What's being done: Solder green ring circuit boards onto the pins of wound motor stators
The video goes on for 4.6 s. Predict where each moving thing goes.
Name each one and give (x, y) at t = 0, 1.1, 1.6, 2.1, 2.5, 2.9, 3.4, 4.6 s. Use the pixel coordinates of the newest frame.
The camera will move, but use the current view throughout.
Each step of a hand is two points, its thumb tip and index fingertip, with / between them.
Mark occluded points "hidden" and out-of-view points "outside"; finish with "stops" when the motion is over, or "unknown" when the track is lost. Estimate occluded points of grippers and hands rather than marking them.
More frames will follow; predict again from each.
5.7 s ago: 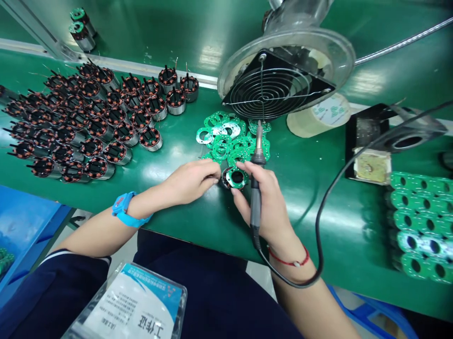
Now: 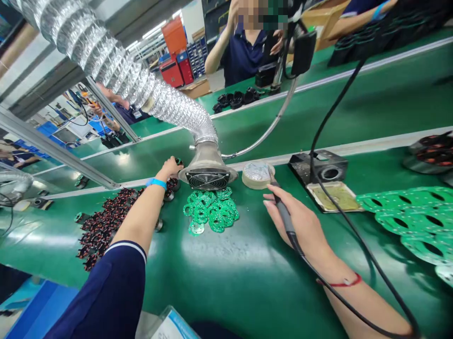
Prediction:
soldering iron: (282, 209) (202, 227) (226, 256) (223, 255) (219, 260) (242, 289) (280, 308) (268, 317)
wound motor stator: (178, 165) (140, 196) stops
green ring circuit board: (178, 161) (138, 195) stops
wound motor stator: (158, 225) (158, 225) (190, 251) (192, 251) (192, 249) (195, 250) (199, 251) (205, 253)
green ring circuit board: hidden (197, 230) (218, 252) (218, 251) (213, 256) (218, 252) stops
left hand: (183, 166)/(176, 157) (172, 260)/(173, 241) (189, 264)/(193, 242) (188, 261)/(201, 244) (195, 265)/(197, 239) (198, 261)/(201, 243) (202, 261)/(207, 244) (200, 257)/(211, 251)
right hand: (266, 202)/(265, 188) (201, 231)/(193, 224) (224, 262)/(212, 250) (223, 261)/(207, 247) (212, 262)/(202, 250) (224, 270)/(216, 250) (244, 284)/(242, 274) (238, 289)/(233, 279)

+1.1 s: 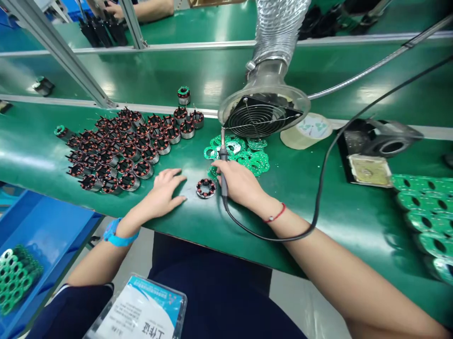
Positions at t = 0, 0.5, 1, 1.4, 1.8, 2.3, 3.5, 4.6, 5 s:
soldering iron: (224, 171) (247, 200) (245, 198) (244, 201) (278, 226) (306, 243) (302, 249) (277, 216) (286, 212)
wound motor stator: (206, 188) (210, 190) (212, 190) (215, 189) (218, 190) (223, 191) (229, 194) (224, 196) (222, 193)
green ring circuit board: (213, 173) (233, 196) (234, 195) (232, 198) (239, 195) (239, 195) (239, 195) (246, 198) (251, 195)
left hand: (186, 195)/(188, 179) (208, 201)/(214, 183) (207, 198)/(223, 186) (218, 202)/(222, 180) (218, 199)/(227, 184) (222, 200)/(234, 186) (221, 197)/(238, 193) (230, 213)/(231, 187) (229, 206)/(226, 182)
right hand: (222, 174)/(212, 167) (243, 204)/(232, 193) (242, 203)/(229, 189) (234, 202)/(227, 191) (254, 210)/(253, 192) (268, 223)/(264, 215) (265, 226)/(264, 218) (250, 203)/(262, 187) (257, 200)/(278, 187)

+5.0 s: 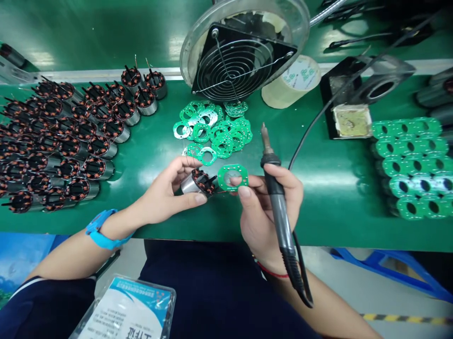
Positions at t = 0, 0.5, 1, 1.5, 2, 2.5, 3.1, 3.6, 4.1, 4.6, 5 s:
soldering iron: (277, 200) (277, 201) (255, 191) (263, 192) (259, 186) (293, 241) (298, 239) (291, 247) (281, 228) (255, 206) (259, 194)
wound motor stator: (198, 185) (199, 186) (203, 189) (202, 190) (198, 187) (206, 185) (208, 185) (214, 188) (214, 191) (213, 190) (205, 188)
green ring circuit board: (232, 178) (232, 181) (223, 188) (228, 184) (225, 179) (225, 179) (225, 179) (225, 179) (225, 179) (225, 178) (231, 178)
left hand: (208, 200)/(201, 168) (206, 209)/(205, 172) (205, 201)/(212, 180) (208, 203)/(210, 182) (201, 197)/(210, 177) (210, 198)/(213, 175) (213, 201)/(220, 177) (211, 200)/(224, 182) (208, 198)/(224, 185) (211, 198)/(224, 185) (211, 202)/(209, 168)
right hand: (241, 187)/(266, 168) (239, 188)/(269, 168) (228, 181)/(236, 160) (231, 181)/(240, 160) (241, 176)/(241, 158) (258, 218)/(257, 214) (265, 218)/(264, 214) (255, 220)/(254, 217) (255, 213)/(265, 194) (237, 198)/(233, 186) (233, 186)/(242, 168)

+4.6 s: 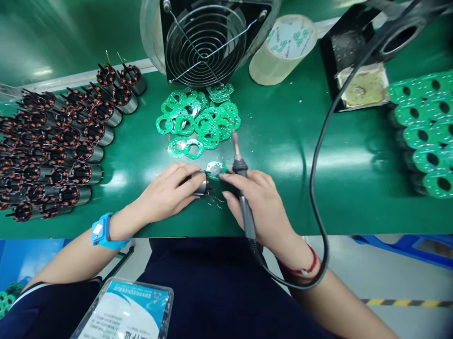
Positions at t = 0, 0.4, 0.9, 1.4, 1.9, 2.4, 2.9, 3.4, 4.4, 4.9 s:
soldering iron: (244, 198) (244, 185) (220, 186) (233, 184) (213, 175) (226, 183) (228, 181) (227, 185) (206, 184) (263, 193)
wound motor stator: (199, 185) (189, 184) (192, 185) (198, 183) (197, 172) (203, 177) (196, 176) (197, 176) (185, 172) (189, 173)
green ring circuit board: (216, 170) (220, 170) (211, 181) (222, 179) (208, 168) (210, 174) (200, 174) (200, 174) (195, 168) (199, 168)
left hand: (199, 193)/(209, 179) (197, 198)/(192, 163) (192, 194)/(198, 174) (197, 193)/(196, 178) (191, 179)/(198, 163) (211, 185)/(207, 172) (195, 183)/(209, 176) (195, 180)/(208, 167) (184, 166)/(182, 170) (177, 163)/(174, 167)
right hand: (226, 191)/(220, 179) (218, 179)/(225, 159) (196, 191)/(199, 165) (205, 190)/(216, 163) (195, 177)/(191, 157) (214, 181)/(202, 160) (213, 180)/(208, 164) (208, 181)/(204, 165) (191, 182)/(176, 165) (226, 188)/(211, 170)

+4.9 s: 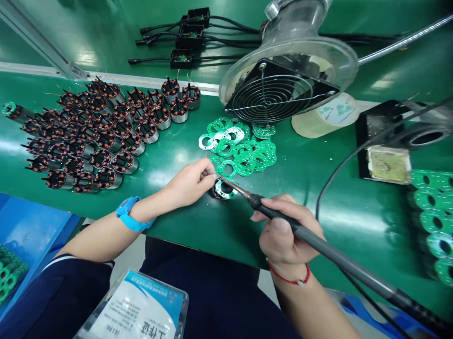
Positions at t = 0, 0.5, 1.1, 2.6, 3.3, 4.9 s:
soldering iron: (304, 233) (298, 231) (255, 195) hidden (251, 201) hidden
left hand: (213, 177)/(211, 180) (215, 179)/(212, 181) (210, 180)/(212, 187) (210, 187)/(211, 189) (216, 183)/(218, 181) (213, 182)/(212, 184)
right hand: (265, 217)/(250, 195) (265, 212)/(266, 187) (228, 196)/(240, 169) unknown

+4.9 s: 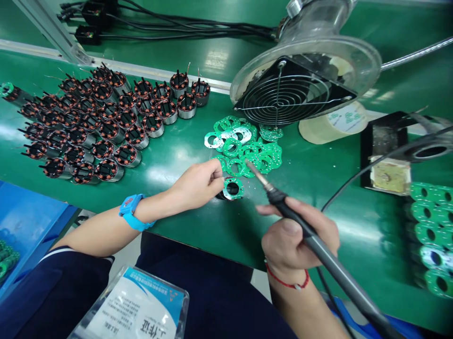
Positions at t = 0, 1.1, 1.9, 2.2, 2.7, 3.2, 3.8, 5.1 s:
soldering iron: hidden (258, 203) (341, 182) (358, 178) (431, 183) (375, 187) (234, 173) (249, 227)
wound motor stator: (230, 191) (235, 188) (232, 184) (196, 117) (198, 55) (185, 59) stops
green ring circuit board: (233, 188) (239, 185) (236, 182) (200, 110) (191, 77) (184, 49) stops
wound motor stator: (200, 92) (200, 92) (200, 92) (200, 92) (205, 93) (210, 94) (194, 175) (206, 183)
green ring circuit board: hidden hidden hidden hidden hidden hidden (218, 160) (230, 179)
left hand: (217, 181)/(217, 183) (228, 194)/(244, 172) (233, 200)/(245, 167) (217, 123)/(212, 95) (213, 58)/(205, 39) (209, 107)/(205, 103) (189, 186)/(187, 156) (204, 191)/(215, 173)

